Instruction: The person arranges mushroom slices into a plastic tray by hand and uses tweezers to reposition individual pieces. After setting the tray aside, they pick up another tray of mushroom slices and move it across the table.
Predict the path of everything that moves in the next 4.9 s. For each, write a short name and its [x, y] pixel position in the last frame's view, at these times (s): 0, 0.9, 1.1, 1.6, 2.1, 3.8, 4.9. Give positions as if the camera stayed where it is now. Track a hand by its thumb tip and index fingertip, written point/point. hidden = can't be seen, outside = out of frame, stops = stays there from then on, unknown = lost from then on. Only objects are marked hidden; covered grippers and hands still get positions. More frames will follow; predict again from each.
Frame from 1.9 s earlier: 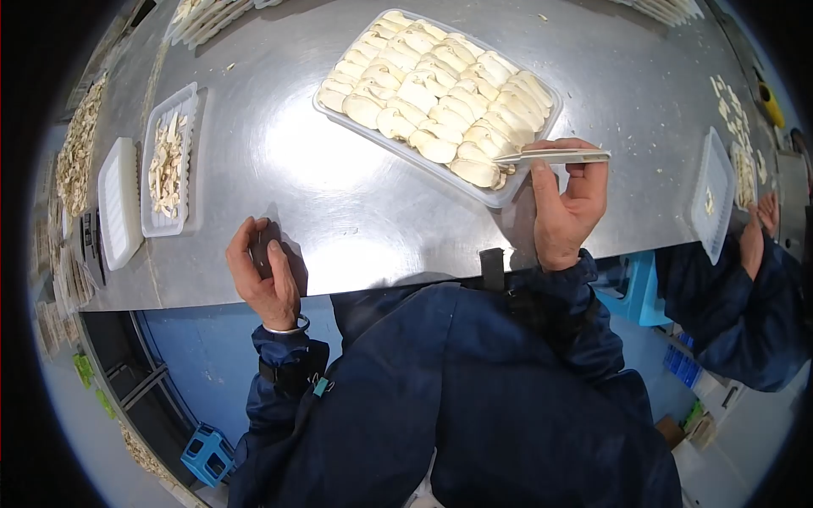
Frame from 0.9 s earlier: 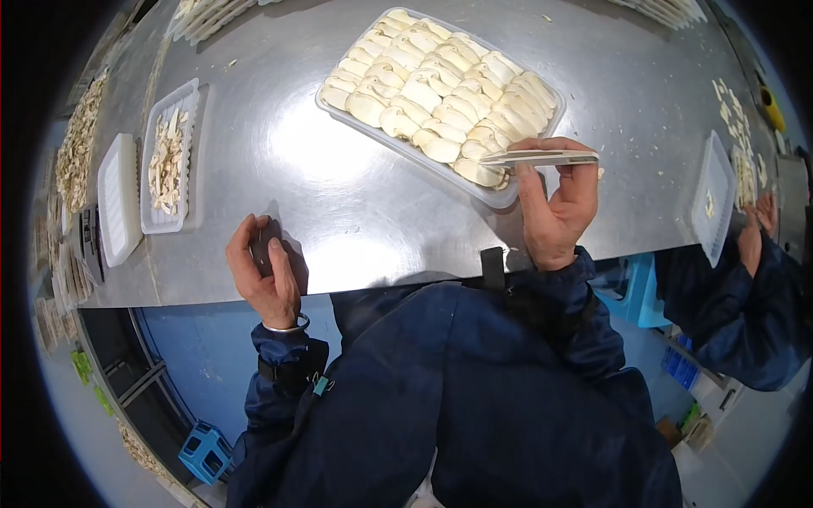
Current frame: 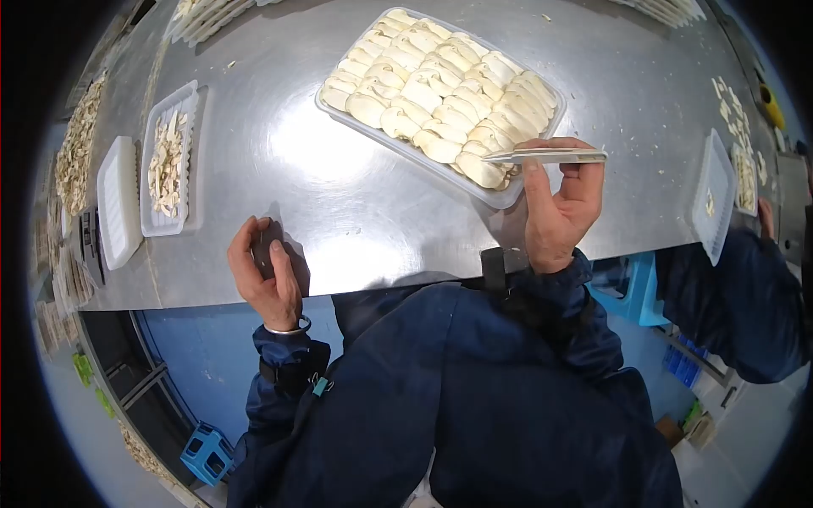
metal tweezers: [546, 156] [574, 162] [564, 161] [560, 160] [558, 159] [545, 160] [553, 154]
right hand: [528, 159]/[549, 144] [556, 165]/[579, 150] [545, 165]/[567, 149] [541, 163]/[562, 147] [540, 162]/[561, 147] [524, 164]/[547, 146] [534, 160]/[557, 143]

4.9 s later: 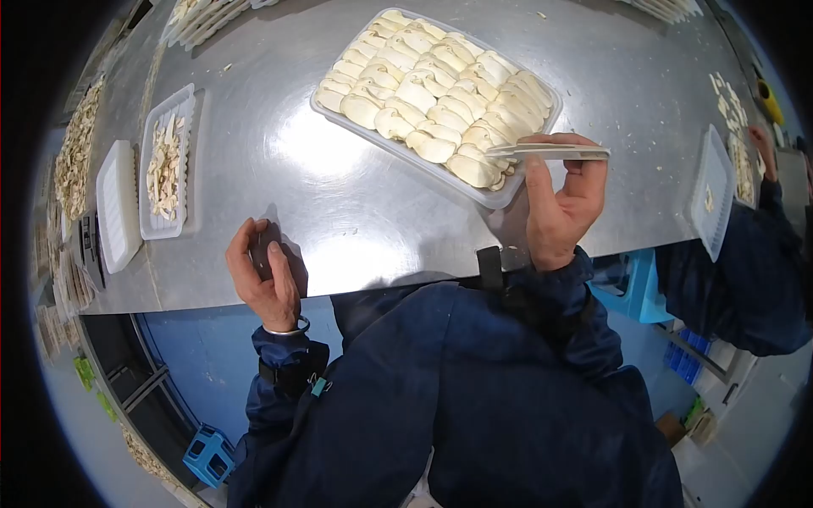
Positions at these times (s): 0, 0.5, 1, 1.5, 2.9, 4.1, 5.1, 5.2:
metal tweezers: [549, 151] [537, 143] [535, 140] stops
right hand: [530, 157]/[553, 140] [518, 149]/[544, 130] [511, 147]/[535, 124] stops

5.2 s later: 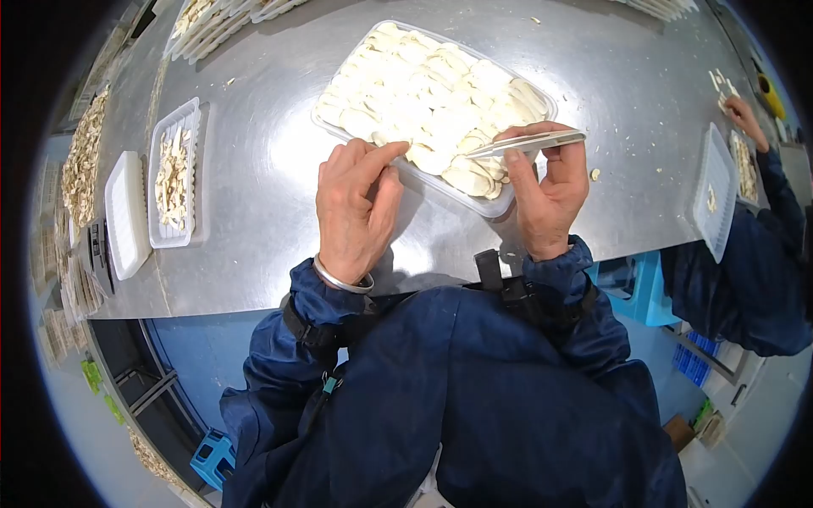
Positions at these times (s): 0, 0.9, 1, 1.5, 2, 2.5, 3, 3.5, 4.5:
plastic tray of neatly arranged mushroom slices: [433, 110] [433, 110] [433, 110] [433, 110] [433, 110] [433, 110] [433, 110] [433, 110] [487, 89]
metal tweezers: [527, 144] [530, 166] [527, 164] [531, 162] [531, 154] [580, 155] [672, 153] [664, 147] [678, 156]
left hand: [387, 172]/[403, 150] [312, 241]/[316, 222] stops
right hand: [508, 151]/[529, 128] [508, 171]/[530, 149] [506, 169]/[528, 149] [513, 166]/[532, 145] [513, 162]/[529, 138] [560, 160]/[582, 140] [676, 171]/[675, 156] [663, 153]/[661, 130] [604, 159]/[596, 124]

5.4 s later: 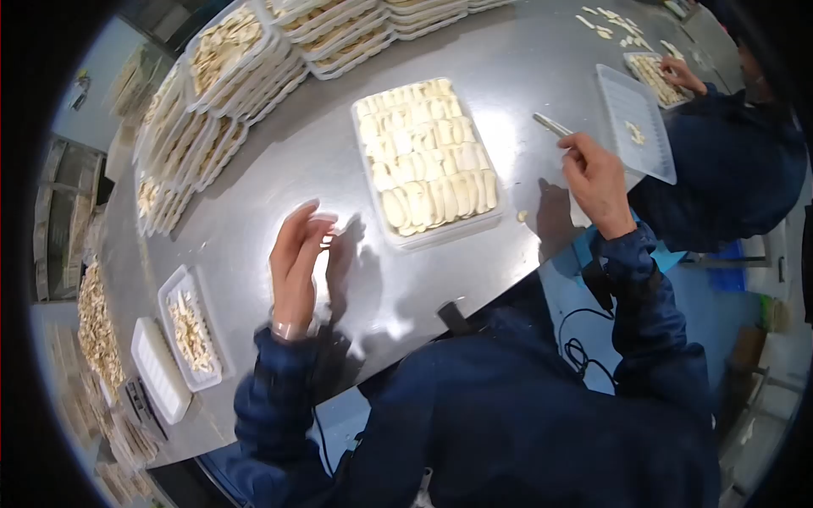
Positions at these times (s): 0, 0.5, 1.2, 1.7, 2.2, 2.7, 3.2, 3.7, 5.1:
metal tweezers: [556, 128] [555, 128] [492, 127] [487, 123] [504, 119] [488, 129] stops
left hand: [316, 234]/[316, 209] [313, 364]/[312, 352] stops
right hand: [568, 163]/[562, 149] [570, 141]/[575, 132] [480, 136]/[487, 120] [474, 129]/[482, 116] [507, 117]/[497, 113] [479, 132]/[481, 123] stops

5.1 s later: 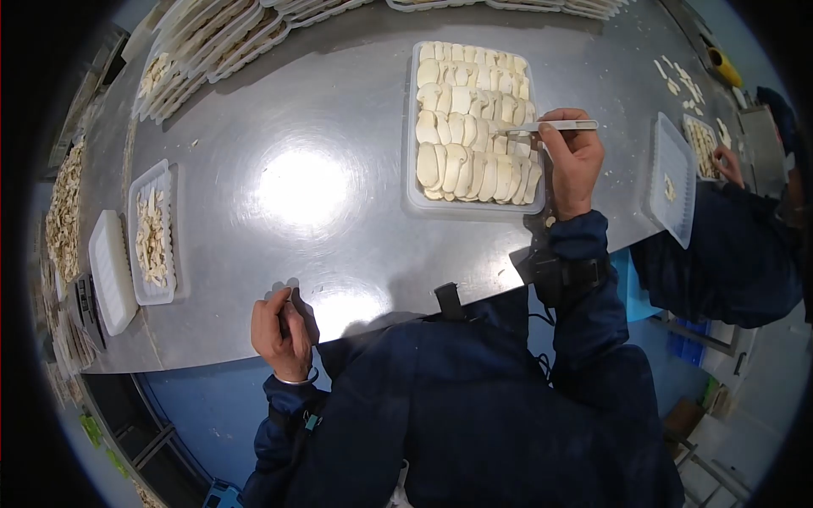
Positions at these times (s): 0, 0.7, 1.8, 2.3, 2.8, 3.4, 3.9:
plastic tray of neatly arranged mushroom slices: [475, 124] [475, 124] [475, 124] [477, 129] [476, 129] [501, 130] [605, 99]
metal tweezers: [551, 126] [567, 124] [624, 160] [624, 171] stops
left hand: [285, 303]/[286, 290] [284, 302]/[285, 290] [297, 233]/[295, 201] [385, 155]/[390, 133] [393, 154]/[403, 133] [420, 153]/[431, 131] [488, 110]/[496, 90]
right hand: [542, 126]/[546, 118] [558, 121]/[563, 113] [624, 192]/[629, 168] [557, 198]/[545, 185] [545, 193]/[536, 183] [561, 196]/[555, 187] [644, 172]/[638, 166]

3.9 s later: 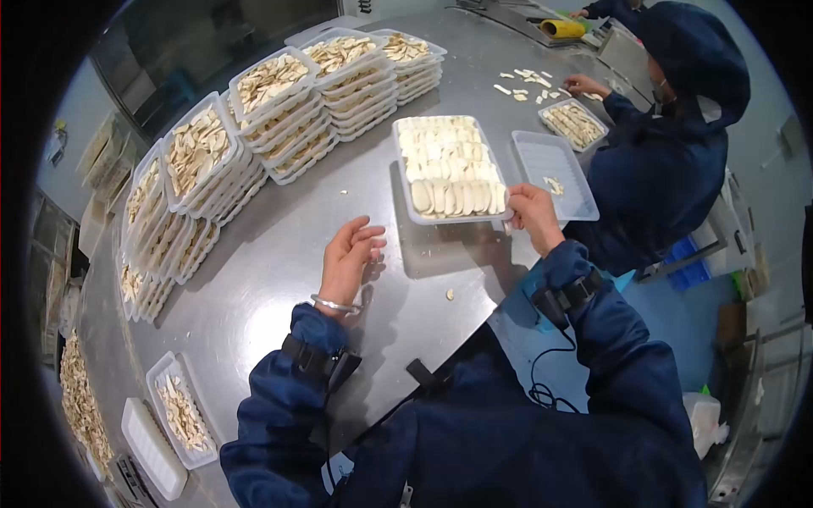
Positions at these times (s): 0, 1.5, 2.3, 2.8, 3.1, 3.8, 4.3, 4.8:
plastic tray of neatly arranged mushroom slices: [450, 168] [474, 64] stops
left hand: [367, 240]/[369, 220] [351, 356]/[346, 312] [353, 361]/[347, 312] [342, 350]/[347, 311] [344, 348]/[348, 311] [306, 420]/[292, 397] [304, 422]/[291, 402] [303, 422]/[287, 405]
right hand: [508, 199]/[503, 198] [490, 75]/[487, 82] [485, 80]/[481, 84] [527, 47]/[523, 53] [564, 182]/[562, 178] [499, 264]/[488, 243] [440, 291]/[422, 272] [351, 192]/[332, 183]

